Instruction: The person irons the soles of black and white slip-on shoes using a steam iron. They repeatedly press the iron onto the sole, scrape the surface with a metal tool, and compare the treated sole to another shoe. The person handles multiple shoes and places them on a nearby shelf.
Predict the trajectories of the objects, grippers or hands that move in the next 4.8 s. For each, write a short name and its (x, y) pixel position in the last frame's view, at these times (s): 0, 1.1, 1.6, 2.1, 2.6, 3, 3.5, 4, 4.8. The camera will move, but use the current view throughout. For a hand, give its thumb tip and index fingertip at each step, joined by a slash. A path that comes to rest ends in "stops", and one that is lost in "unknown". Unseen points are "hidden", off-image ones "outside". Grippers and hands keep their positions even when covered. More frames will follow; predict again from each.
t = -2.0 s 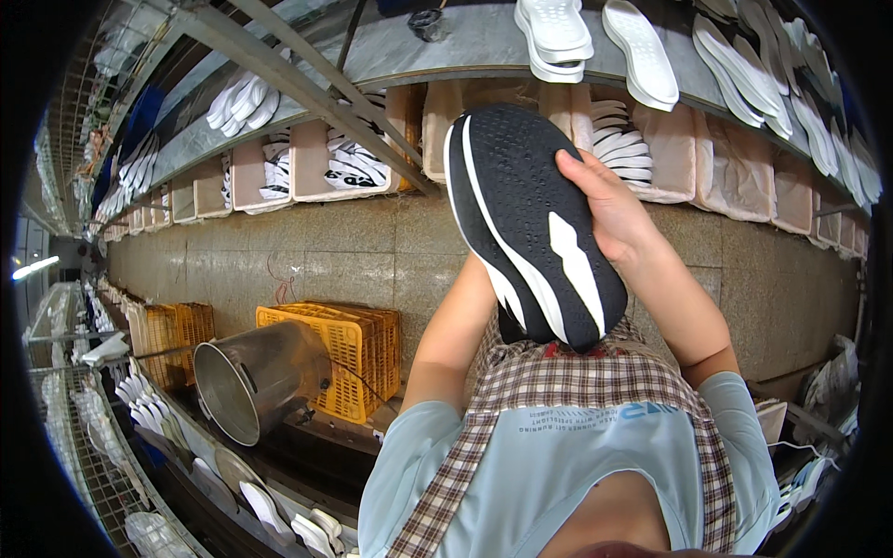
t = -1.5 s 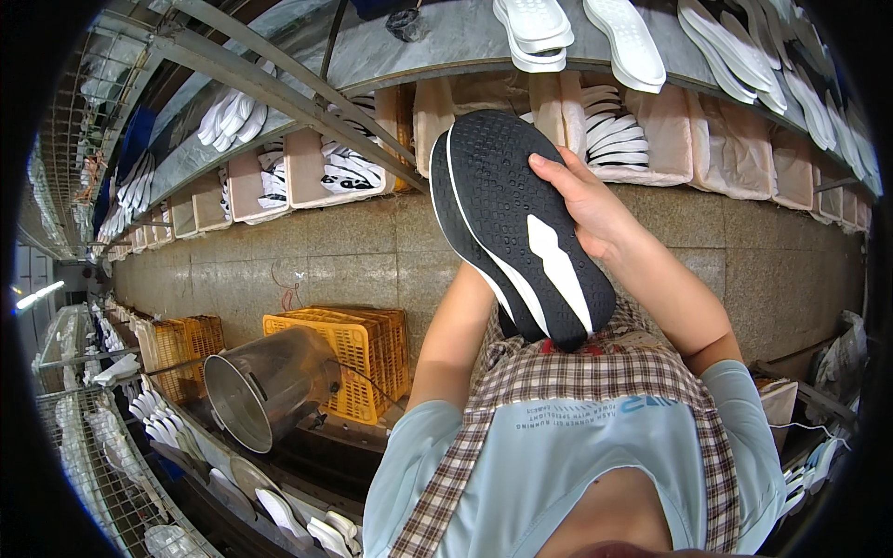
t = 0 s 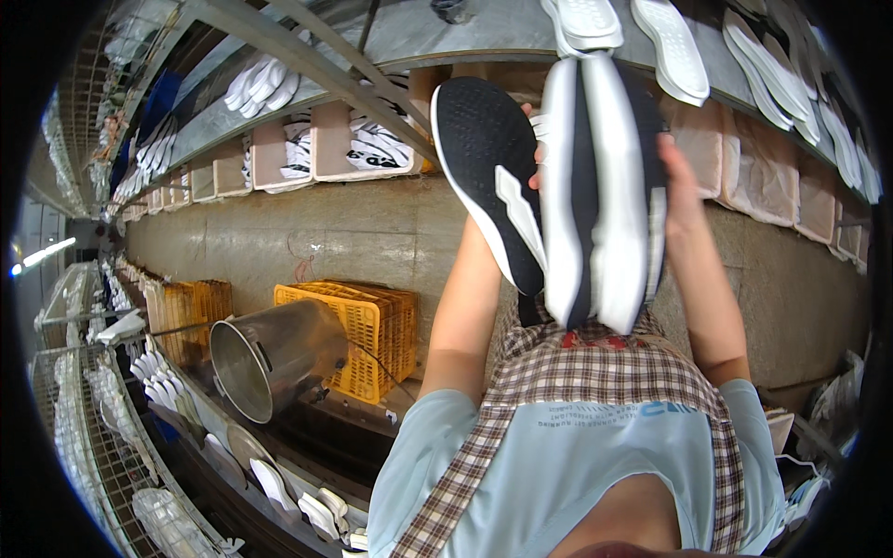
black and white shoe sole: (625, 193) (726, 206) (721, 212) (622, 222) (673, 212) (671, 209) (673, 204) stops
black and white shoe sole: (567, 193) (680, 200) (675, 208) (559, 226) (542, 232) (548, 233) (551, 229) (551, 230) hidden
black and white shoe sole: (491, 179) (481, 194) (493, 202) (509, 218) (461, 239) (463, 239) (467, 236) (464, 234) hidden
left hand: (481, 135)/(529, 111) (476, 146)/(563, 120) (498, 155)/(578, 134) (537, 177)/(573, 162) (524, 192)/(582, 188) (536, 197)/(589, 192) (549, 202)/(595, 197) (563, 211)/(594, 192) unknown
right hand: (660, 138)/(636, 131) (753, 144)/(717, 101) (749, 161)/(712, 119) (660, 153)/(631, 140) (715, 154)/(692, 133) (726, 153)/(702, 127) (743, 151)/(710, 126) (747, 154)/(710, 127) (734, 159)/(706, 136)

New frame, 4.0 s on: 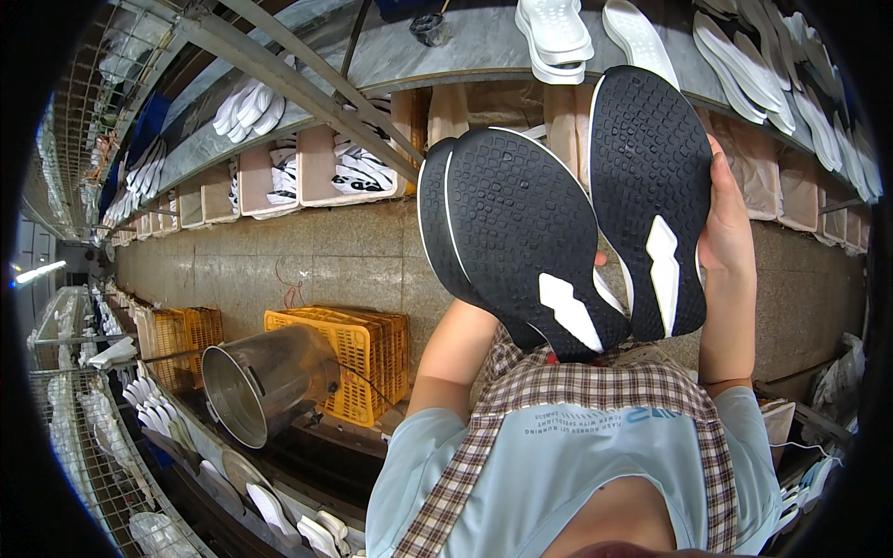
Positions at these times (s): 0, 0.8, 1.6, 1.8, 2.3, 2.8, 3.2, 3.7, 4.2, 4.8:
black and white shoe sole: (650, 204) (647, 201) (646, 204) (646, 207) (613, 221) (612, 226) (612, 226) (613, 229) (614, 228) (594, 228)
right hand: (716, 147)/(679, 127) (703, 154)/(675, 136) (703, 155)/(675, 134) (703, 156)/(674, 136) (654, 172)/(644, 152) (618, 208)/(645, 152) (619, 202)/(650, 157) (643, 229)/(649, 151) (660, 218)/(649, 150) (622, 230)/(621, 174)

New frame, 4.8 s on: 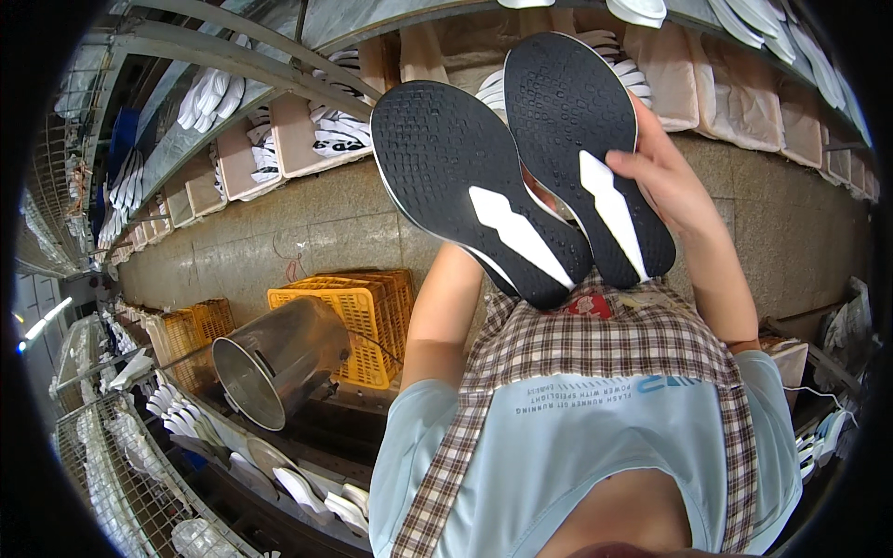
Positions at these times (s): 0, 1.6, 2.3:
black and white shoe sole: (583, 156) (574, 153) (572, 171)
right hand: (615, 156)/(607, 94) (610, 130)/(594, 99) (621, 150)/(595, 124)

